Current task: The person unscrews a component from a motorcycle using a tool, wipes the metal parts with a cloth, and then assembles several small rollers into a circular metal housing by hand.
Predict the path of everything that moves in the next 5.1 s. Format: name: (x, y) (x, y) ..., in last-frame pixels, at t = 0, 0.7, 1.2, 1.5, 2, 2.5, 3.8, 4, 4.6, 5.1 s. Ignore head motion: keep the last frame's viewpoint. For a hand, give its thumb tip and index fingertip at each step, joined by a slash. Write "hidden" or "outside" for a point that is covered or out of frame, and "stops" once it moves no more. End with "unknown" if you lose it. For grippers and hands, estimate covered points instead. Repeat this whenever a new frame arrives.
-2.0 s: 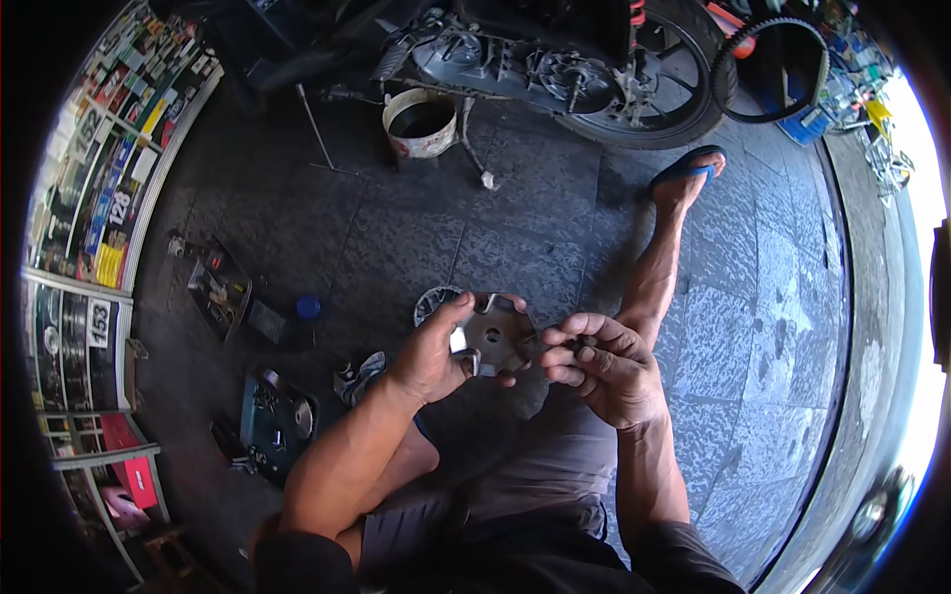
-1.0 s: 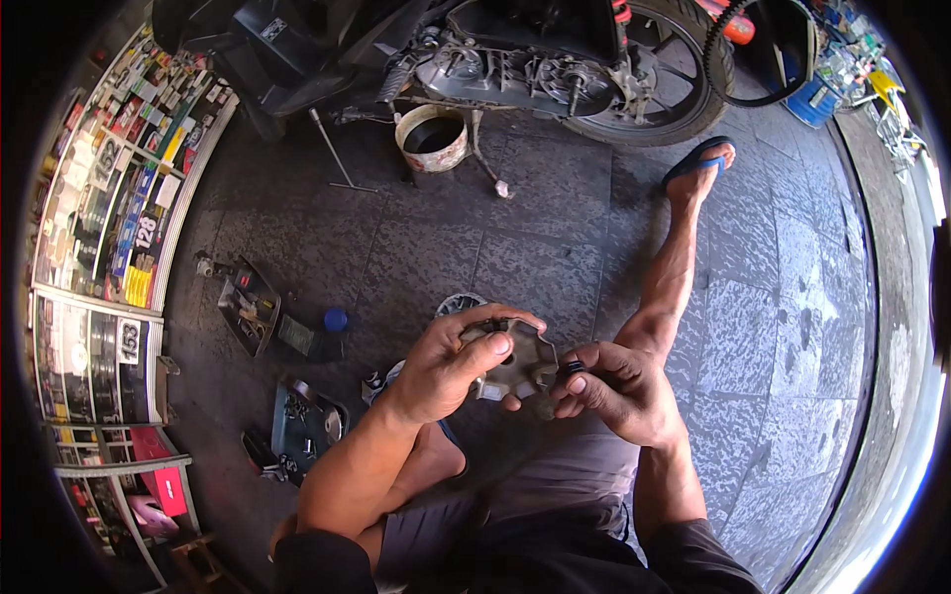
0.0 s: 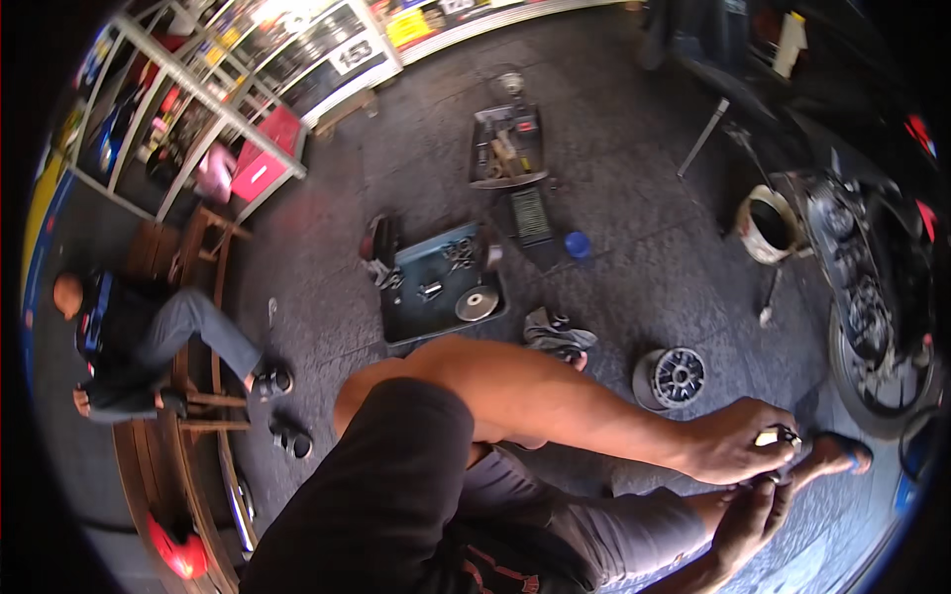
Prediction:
metal variator ramp plate: (777, 450) (631, 349) (611, 343) (634, 312) (713, 321) (696, 308) (565, 375) (565, 377) hidden hidden
left hand: (789, 451)/(787, 444) (625, 321)/(639, 332) (462, 252)/(453, 242) (458, 246)/(457, 235) (463, 238)/(462, 234) (463, 237)/(460, 236) (549, 345)/(550, 351) (546, 339)/(545, 346) (569, 325)/(571, 323) (557, 321)/(561, 318)
right hand: (773, 484)/(777, 460) (638, 345)/(636, 346) (621, 334)/(618, 337) (648, 303)/(644, 310) (719, 314)/(714, 314) (707, 304)/(703, 302) (574, 375)/(572, 380) (586, 373)/(583, 379) (574, 331)/(565, 337) (568, 323)/(563, 323)

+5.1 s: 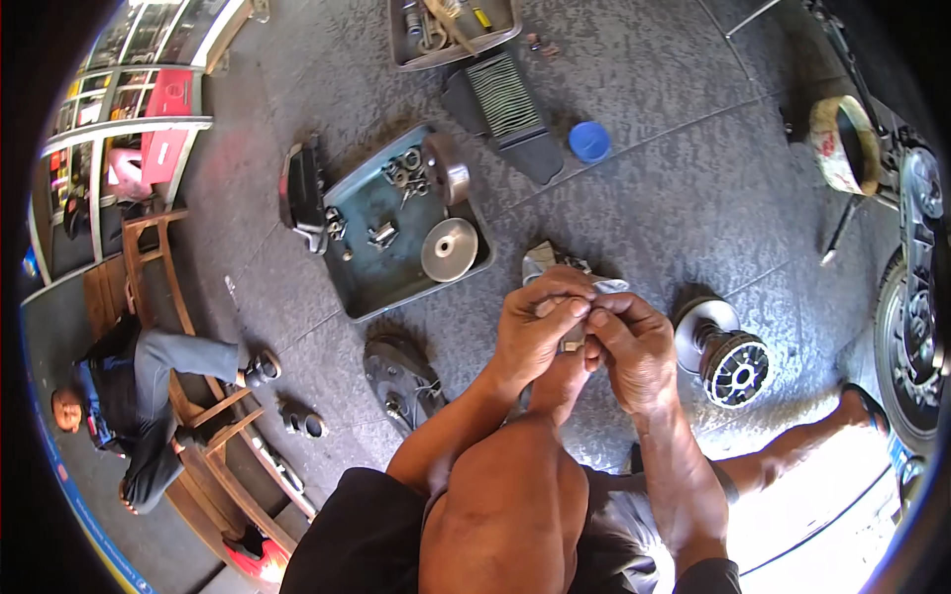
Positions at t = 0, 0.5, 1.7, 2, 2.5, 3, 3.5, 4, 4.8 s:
small black plastic slide piece: hidden hidden (716, 491) (713, 486) (706, 479) (697, 476) (696, 481) (699, 490) (690, 465)
left hand: (582, 304)/(587, 298) (592, 348)/(600, 335) (680, 487)/(682, 473) (677, 484)/(682, 468) (684, 472)/(691, 460) (693, 458)/(687, 451) (690, 467)/(686, 447) (687, 467)/(680, 458) (685, 459)/(677, 453)
right hand: (600, 313)/(592, 307) (609, 357)/(605, 348) (710, 496)/(719, 476) (701, 497)/(719, 472) (690, 488)/(717, 474) (680, 487)/(713, 482) (682, 492)/(720, 493) (681, 491)/(718, 484) (670, 464)/(713, 454)

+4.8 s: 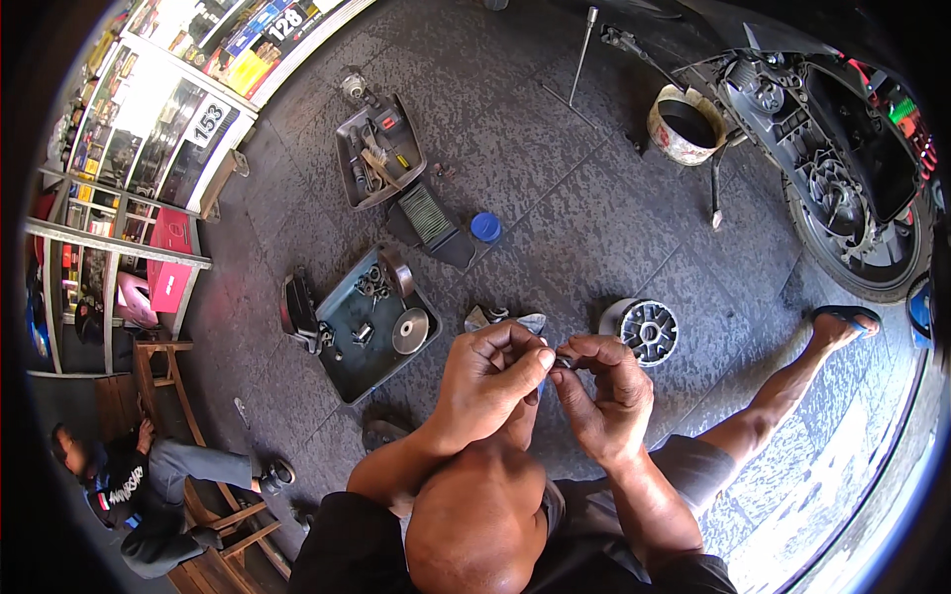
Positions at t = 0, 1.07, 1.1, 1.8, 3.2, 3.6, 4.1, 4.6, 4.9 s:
small black plastic slide piece: (563, 362) (562, 364) (561, 364) (571, 363) (555, 364) (544, 369) hidden hidden hidden
left hand: (546, 351)/(546, 355) (547, 356)/(542, 362) (547, 357)/(542, 363) (553, 355)/(555, 363) (552, 350)/(554, 344) (546, 344)/(548, 338) (553, 360)/(548, 353) (552, 354)/(549, 345) (555, 383)/(546, 353)
right hand: (556, 374)/(573, 346) (556, 377)/(571, 359) (556, 377)/(571, 359) (574, 376)/(583, 362) (561, 369)/(569, 361) (561, 376)/(579, 352) (582, 358)/(571, 362) (567, 368)/(566, 381) (594, 363)/(583, 371)

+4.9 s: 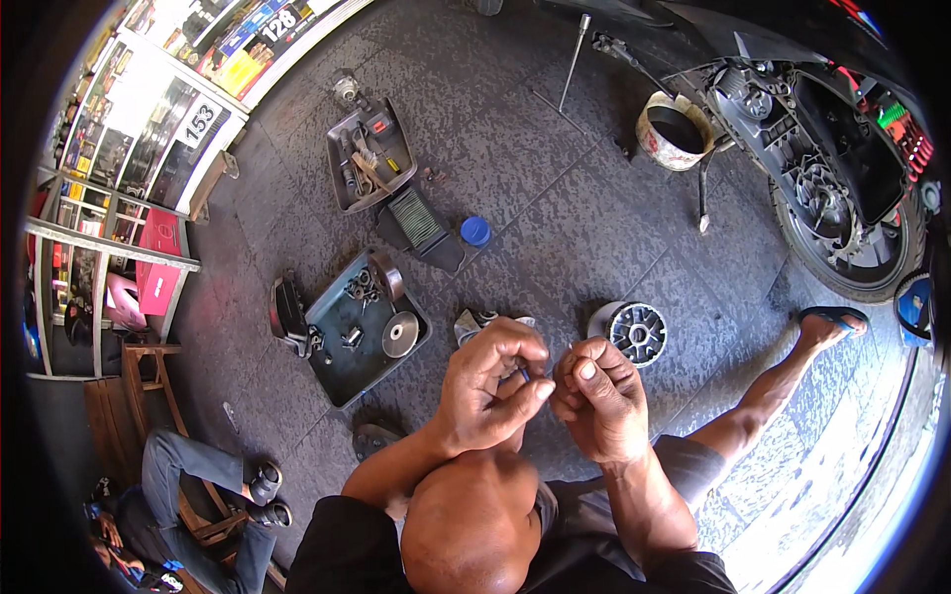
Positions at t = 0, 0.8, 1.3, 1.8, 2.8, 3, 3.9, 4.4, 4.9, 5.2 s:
small black plastic slide piece: hidden hidden (579, 362) (566, 374) (564, 384) (567, 387) (564, 385) (565, 387) (570, 394) (576, 400)
left hand: (550, 383)/(541, 353) (547, 370)/(544, 353) (562, 376)/(572, 346) (555, 381)/(564, 357) (551, 379)/(565, 372) (551, 381)/(567, 376) (548, 385)/(566, 372) (557, 391)/(571, 374) (559, 398)/(571, 386) (567, 394)/(582, 390)
right hand: (588, 362)/(577, 370) (589, 356)/(578, 368) (616, 345)/(596, 355) (584, 384)/(584, 385) (577, 401)/(587, 391) (582, 400)/(592, 389) (582, 397)/(587, 384) (582, 398)/(586, 386) (579, 404)/(587, 398) (588, 411)/(598, 403)

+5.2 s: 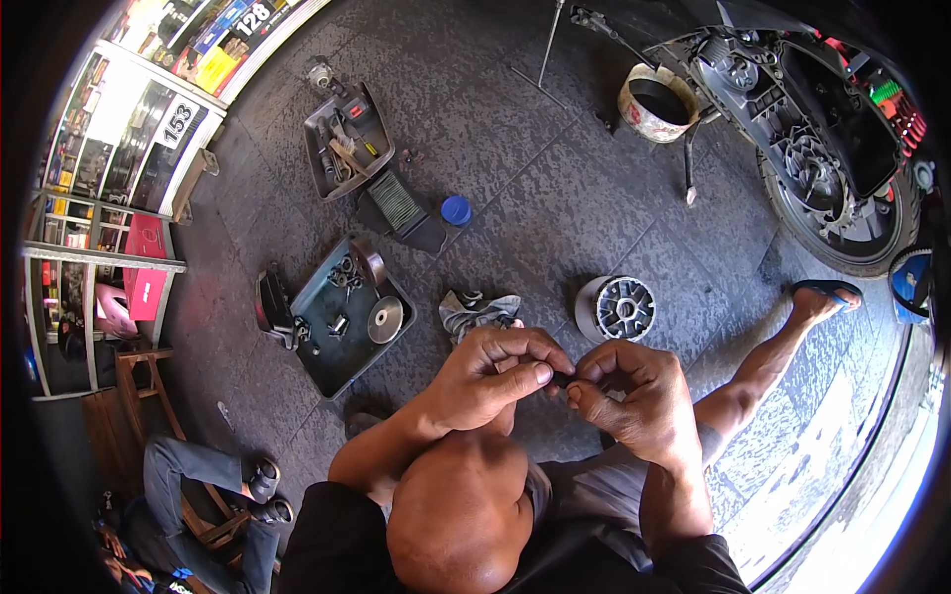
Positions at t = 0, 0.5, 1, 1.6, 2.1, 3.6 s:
metal variator ramp plate: hidden hidden hidden (485, 340) (488, 338) (566, 329)
small black plastic slide piece: (560, 380) (574, 377) (566, 374) (466, 298) (415, 296) (503, 348)
left hand: (549, 374)/(566, 369) (558, 382)/(573, 369) (550, 384)/(564, 356) (463, 314)/(473, 278) (415, 311)/(414, 280) (506, 363)/(505, 327)
right hand: (573, 391)/(584, 382) (585, 391)/(607, 372) (580, 391)/(594, 378) (569, 356)/(567, 342) (499, 337)/(518, 321) (577, 322)/(599, 309)

